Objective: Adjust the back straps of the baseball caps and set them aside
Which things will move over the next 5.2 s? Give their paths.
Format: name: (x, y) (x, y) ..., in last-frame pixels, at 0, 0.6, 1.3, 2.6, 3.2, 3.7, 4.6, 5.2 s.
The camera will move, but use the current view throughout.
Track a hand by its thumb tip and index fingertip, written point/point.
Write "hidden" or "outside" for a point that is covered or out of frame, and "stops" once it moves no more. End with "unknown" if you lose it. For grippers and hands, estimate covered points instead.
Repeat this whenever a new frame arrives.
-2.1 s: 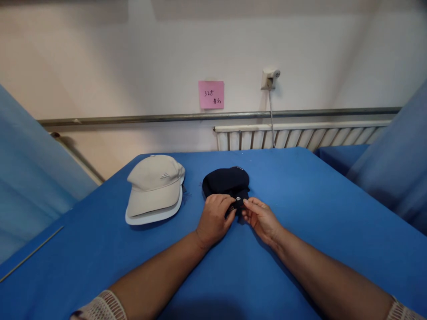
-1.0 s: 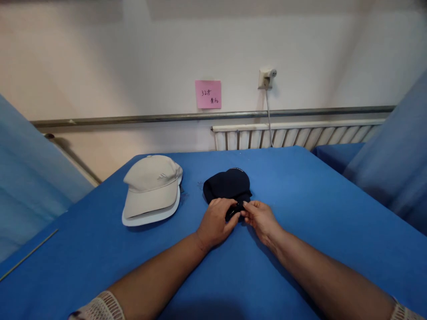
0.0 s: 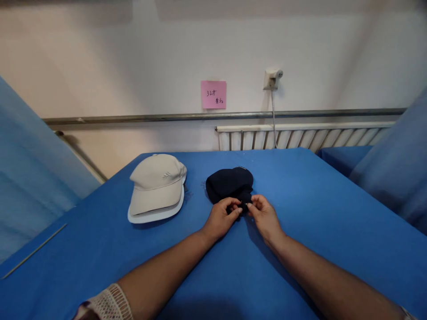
left hand: (242, 210)/(241, 205) (244, 206)/(241, 209) (242, 207)/(239, 212) (244, 211)/(240, 206) (234, 205)/(240, 203) (240, 214)/(241, 206) (239, 204)/(234, 205) (237, 207)/(237, 203)
right hand: (246, 203)/(249, 201) (248, 202)/(254, 201) (248, 206)/(249, 204) (247, 202)/(252, 203) (247, 205)/(245, 197) (245, 204)/(244, 209) (246, 207)/(247, 210) (250, 207)/(246, 203)

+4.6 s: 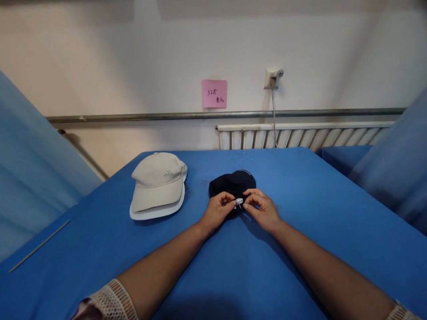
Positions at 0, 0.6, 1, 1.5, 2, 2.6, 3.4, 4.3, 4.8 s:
navy baseball cap: (232, 186) (232, 186) (232, 186) (232, 187) (238, 194) (237, 191) (237, 205) (240, 206) (233, 215)
left hand: (239, 202)/(234, 203) (237, 205)/(237, 201) (233, 204)/(236, 199) (236, 212)/(240, 211) (225, 201)/(228, 197) (231, 204)/(231, 198) (230, 194)/(228, 191) (225, 215)/(217, 221) (212, 192)/(207, 200)
right hand: (246, 205)/(247, 208) (250, 205)/(246, 201) (249, 208)/(244, 199) (258, 206)/(252, 203) (266, 201)/(259, 199) (243, 219)/(241, 215) (246, 208)/(254, 217) (256, 197)/(251, 196) (261, 206)/(260, 208)

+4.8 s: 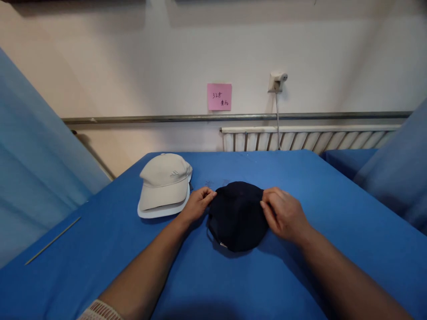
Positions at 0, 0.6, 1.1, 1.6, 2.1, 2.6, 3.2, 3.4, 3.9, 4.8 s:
navy baseball cap: (238, 214) (239, 218) (235, 213) (237, 217) (239, 218) (239, 219) (242, 215) (245, 209) (246, 199) (258, 194)
left hand: (217, 192)/(212, 200) (219, 222)/(214, 217) (209, 203)/(207, 211) (224, 208)/(223, 196) (228, 207)/(228, 204) (227, 205)/(228, 203) (229, 201)/(229, 200) (230, 193)/(230, 191) (233, 175)/(235, 174) (240, 166)/(241, 165)
right hand: (265, 206)/(264, 208) (257, 208)/(258, 213) (262, 206)/(264, 211) (251, 215)/(252, 220) (259, 208)/(250, 195) (257, 202)/(254, 197) (265, 192)/(265, 195) (267, 194)/(267, 198) (273, 192)/(280, 199) (287, 201)/(295, 206)

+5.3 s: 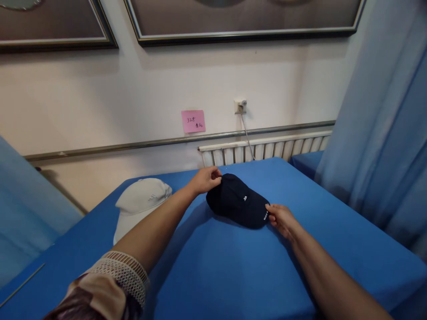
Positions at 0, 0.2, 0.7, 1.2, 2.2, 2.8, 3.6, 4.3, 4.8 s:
navy baseball cap: (236, 201) (241, 200) (246, 191) (258, 182) (276, 168) stops
beige baseball cap: (141, 200) (141, 200) (141, 200) (141, 200) (141, 200) (136, 206) (138, 197) (231, 202) (229, 202)
left hand: (220, 180)/(221, 179) (223, 180)/(225, 179) (220, 198)/(222, 198) (225, 213)/(228, 214) (226, 217)/(230, 216) (158, 215)/(159, 207) (134, 226)/(140, 211) (198, 204)/(203, 196) (229, 233)/(229, 212)
right hand: (265, 205)/(270, 210) (267, 203)/(274, 209) (272, 197)/(278, 202) unknown

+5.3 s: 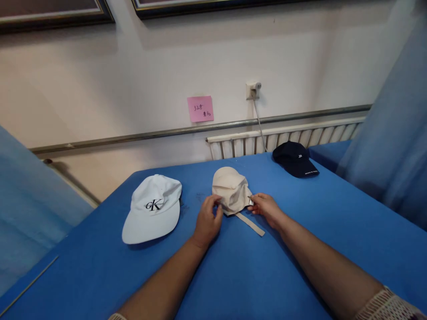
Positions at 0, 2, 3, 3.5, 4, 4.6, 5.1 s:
left hand: (220, 208)/(222, 199) (236, 223)/(237, 227) (237, 220)/(238, 219) (234, 212)/(233, 214) (235, 215)/(233, 216) (236, 217)/(233, 218) (233, 219)/(234, 217)
right hand: (249, 197)/(252, 200) (253, 201)/(253, 199) (252, 214)/(248, 210) (244, 213)/(241, 210) (241, 215)/(239, 211) (240, 218)/(238, 214) (241, 219)/(238, 215)

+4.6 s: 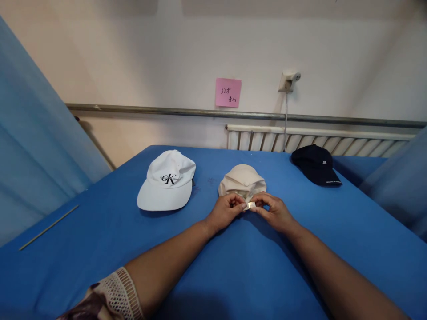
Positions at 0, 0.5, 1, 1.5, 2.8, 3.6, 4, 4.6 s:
left hand: (248, 206)/(245, 206) (245, 207)/(246, 205) (246, 209)/(246, 208) (241, 213)/(244, 205) (243, 217)/(242, 213) (244, 212)/(244, 208) (242, 203)/(242, 198) (244, 204)/(244, 199)
right hand: (253, 207)/(251, 204) (252, 209)/(250, 205) (250, 210)/(249, 207) (251, 209)/(249, 206) (246, 210)/(251, 210) (251, 203)/(255, 206) (252, 199)/(250, 200) (250, 205)/(249, 201)

